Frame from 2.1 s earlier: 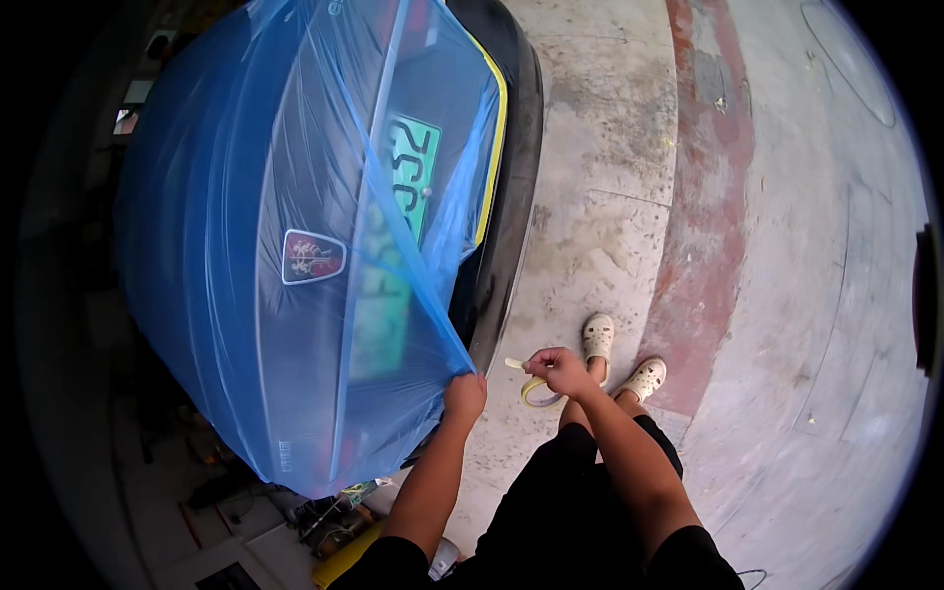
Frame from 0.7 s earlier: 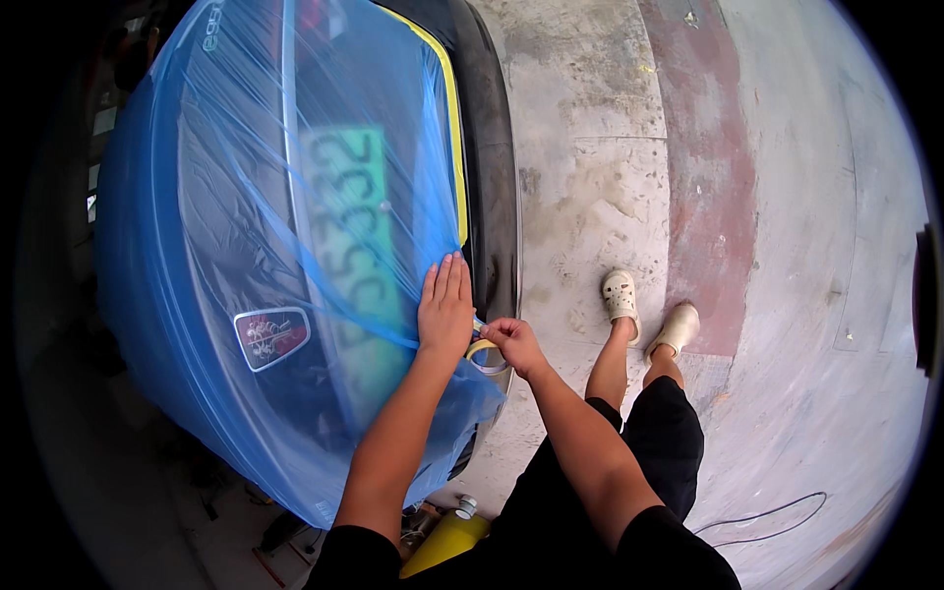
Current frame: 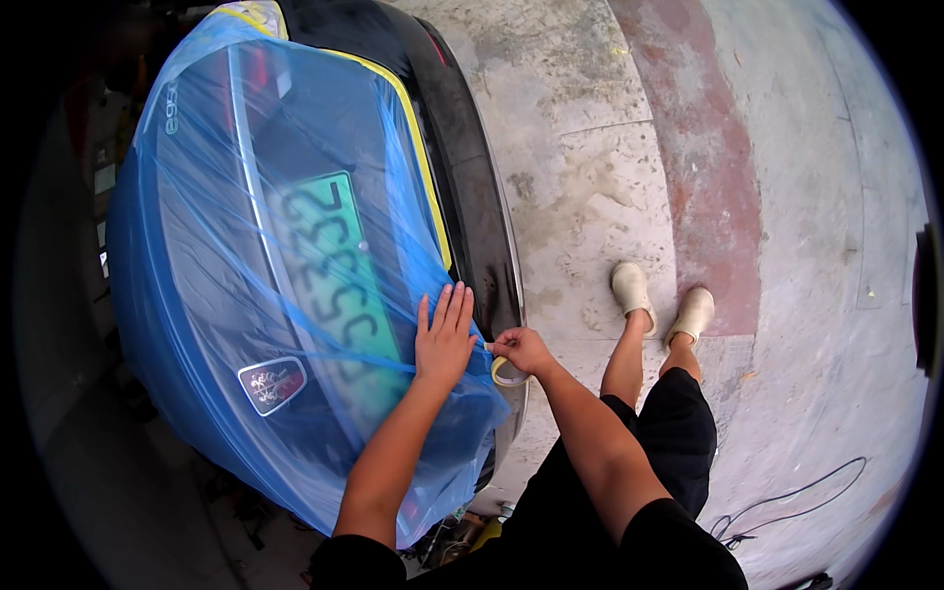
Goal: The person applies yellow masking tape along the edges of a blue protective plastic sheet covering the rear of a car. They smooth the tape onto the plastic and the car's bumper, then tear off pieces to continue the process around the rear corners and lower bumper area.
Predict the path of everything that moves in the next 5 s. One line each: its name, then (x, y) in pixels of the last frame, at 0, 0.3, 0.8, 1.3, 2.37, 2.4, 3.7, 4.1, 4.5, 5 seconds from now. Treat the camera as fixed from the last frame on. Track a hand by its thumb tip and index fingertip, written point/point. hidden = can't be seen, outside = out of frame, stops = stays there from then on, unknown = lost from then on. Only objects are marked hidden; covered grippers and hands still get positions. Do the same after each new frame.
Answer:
yellow masking tape roll: (509, 370) (507, 376) (567, 360) (753, 218) outside outside outside outside (348, 22) hidden
blue plastic sheet: (288, 280) (286, 269) (243, 271) (239, 119) stops
short yellow tape piece: hidden hidden hidden hidden hidden hidden outside (289, 41) stops
left hand: (473, 336)/(470, 293) (482, 372)/(491, 345) (497, 385)/(498, 345) (530, 347)/(521, 337) outside outside (361, 3)/(355, 3) (299, 58)/(298, 64) (295, 64)/(294, 70) (295, 67)/(297, 72)
right hand: (489, 347)/(495, 350) (489, 346)/(490, 349) (564, 326)/(567, 339) (773, 185)/(752, 199) outside outside outside (349, 6)/(317, 18) (340, 38)/(299, 47) (342, 44)/(299, 51)

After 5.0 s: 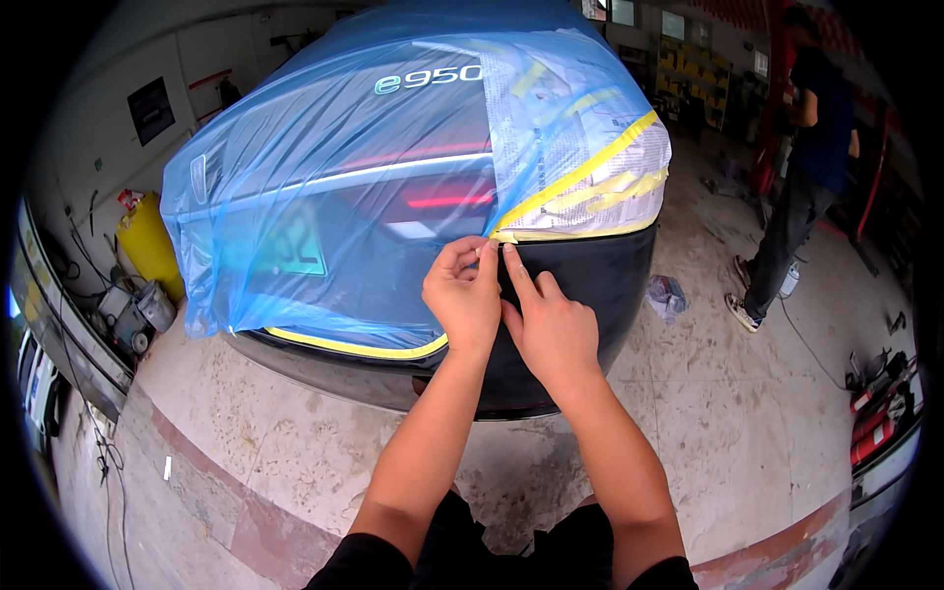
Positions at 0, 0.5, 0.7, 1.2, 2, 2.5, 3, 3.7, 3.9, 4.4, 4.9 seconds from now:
yellow masking tape roll: hidden hidden hidden hidden (619, 373) (637, 397) (620, 387) (595, 380) (543, 349) (605, 322) (533, 375)
short yellow tape piece: (503, 239) (502, 233) (501, 235) (500, 237) (484, 242) stops
short yellow tape piece: hidden hidden hidden hidden hidden (649, 399) (509, 254) (503, 233) (506, 233) (492, 233) (487, 230)
left hand: (491, 244)/(488, 244) (499, 240)/(488, 241) (496, 241)/(481, 240) (479, 239)/(441, 263) (602, 368)/(608, 350) (616, 393)/(617, 389) (480, 261)/(473, 257) (488, 231)/(465, 234) (492, 230)/(464, 234) (468, 223)/(442, 256) (496, 347)/(488, 351)
right hand: (507, 307)/(513, 252) (508, 303)/(514, 240) (510, 305)/(514, 241) (510, 306)/(514, 240) (613, 387)/(647, 332) (624, 388)/(628, 380) (642, 362)/(636, 369) (598, 350)/(596, 357) (515, 355)/(543, 354) (499, 314)/(541, 313) (537, 353)/(531, 347)

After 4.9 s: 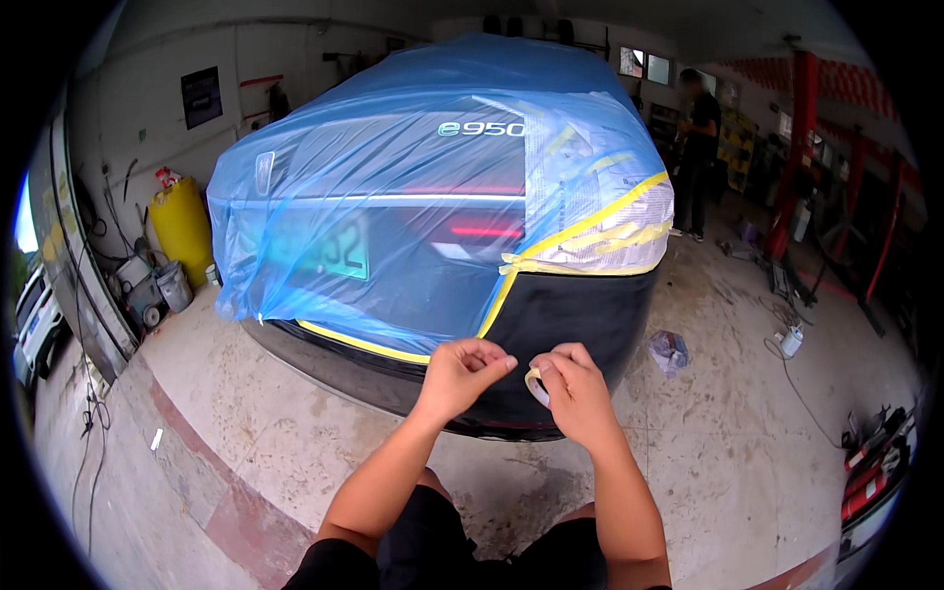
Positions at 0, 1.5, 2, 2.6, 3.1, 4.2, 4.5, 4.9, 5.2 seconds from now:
yellow masking tape roll: (538, 386) (499, 458) (503, 471) (517, 513) (536, 536) (526, 570) (545, 568) (591, 571) (623, 554)
long yellow tape strip: hidden (480, 415) (481, 420) (482, 432) (485, 445) (486, 459) (489, 464) (506, 474) (511, 473)
left hand: (510, 360)/(502, 364) (466, 384)/(458, 382) (457, 376)/(422, 365) (518, 494)/(517, 484) (532, 521)/(534, 519) (539, 542)/(537, 543) (544, 547)/(547, 550) (561, 565)/(589, 555) (566, 564)/(596, 553)
right hand: (545, 367)/(540, 363) (495, 447)/(492, 456) (511, 478)/(505, 493) (518, 502)/(515, 516) (535, 526)/(538, 527) (544, 553)/(542, 553) (567, 551)/(559, 555) (590, 565)/(610, 539) (601, 563)/(602, 554)

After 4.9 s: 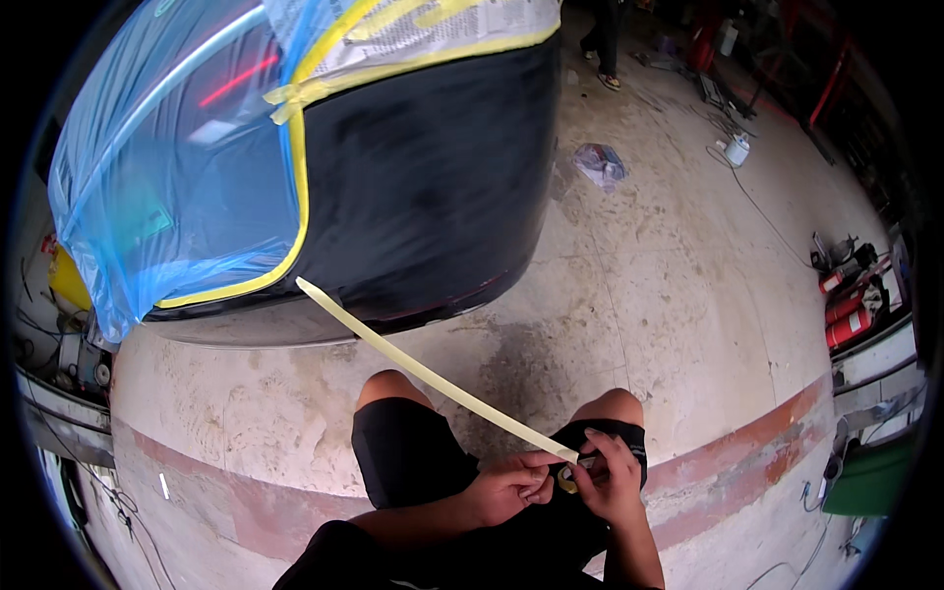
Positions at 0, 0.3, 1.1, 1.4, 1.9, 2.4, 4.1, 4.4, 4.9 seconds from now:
yellow masking tape roll: (577, 475) (611, 450) (585, 492) (589, 492) (602, 492) (618, 499) (610, 512) (609, 514) (584, 530)
long yellow tape strip: (431, 379) (432, 380) (448, 383) (444, 387) (562, 439) (574, 442) (503, 401) stops
left hand: (538, 478)/(569, 455) (541, 481)/(576, 454) (568, 455)/(582, 442) (567, 464)/(582, 454) (571, 456)/(588, 448) (567, 448)/(595, 408) (421, 322)/(423, 313) (419, 323)/(422, 314) (399, 336)/(434, 328)
right hand: (575, 464)/(588, 431) (586, 465)/(582, 459) (602, 461)/(601, 455) (605, 469)/(599, 462) (620, 468)/(608, 462) (632, 461)/(628, 458) (623, 467)/(621, 463) (620, 470)/(619, 464) (603, 493)/(607, 482)

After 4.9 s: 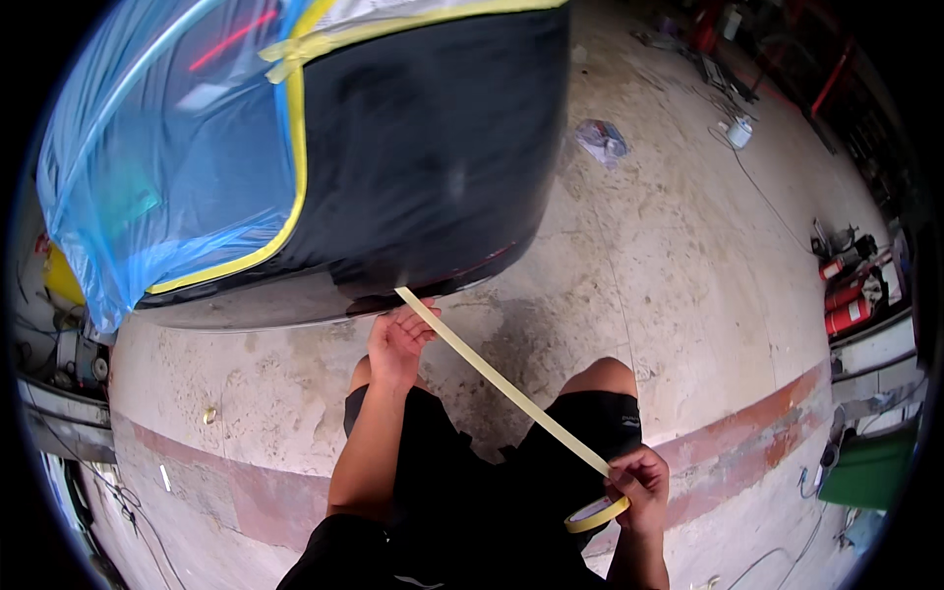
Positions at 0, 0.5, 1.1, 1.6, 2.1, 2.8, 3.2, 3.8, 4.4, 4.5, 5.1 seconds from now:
yellow masking tape roll: (596, 513) (582, 512) (579, 507) (579, 499) (607, 502) (589, 500) stops
long yellow tape strip: (504, 385) (492, 392) (488, 386) (488, 386) (494, 401) (495, 386) stops
left hand: (401, 315)/(436, 306) (569, 471)/(585, 465) (568, 467)/(581, 471) (568, 469)/(580, 469) (574, 462)/(580, 464) (560, 437)/(571, 450) (559, 440)/(566, 452) (572, 454)/(579, 456) (531, 414)/(544, 427) (529, 415)/(542, 428) (529, 420)/(537, 433)
right hand: (614, 474)/(618, 463) (600, 480)/(595, 473) (599, 480)/(592, 473) (595, 481)/(588, 472) (620, 469)/(615, 467) (589, 473)/(595, 478) stops

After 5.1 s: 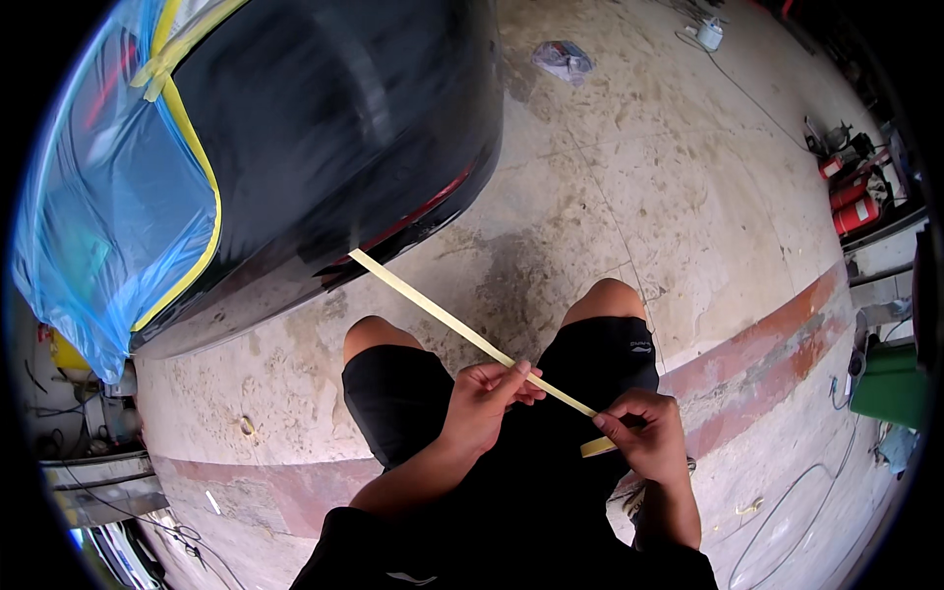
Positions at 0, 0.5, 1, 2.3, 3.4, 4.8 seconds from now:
left hand: (523, 365)/(535, 378) (517, 355)/(532, 365) (472, 319)/(487, 337) (496, 349)/(502, 348) (422, 282)/(434, 304) (410, 281)/(416, 307)

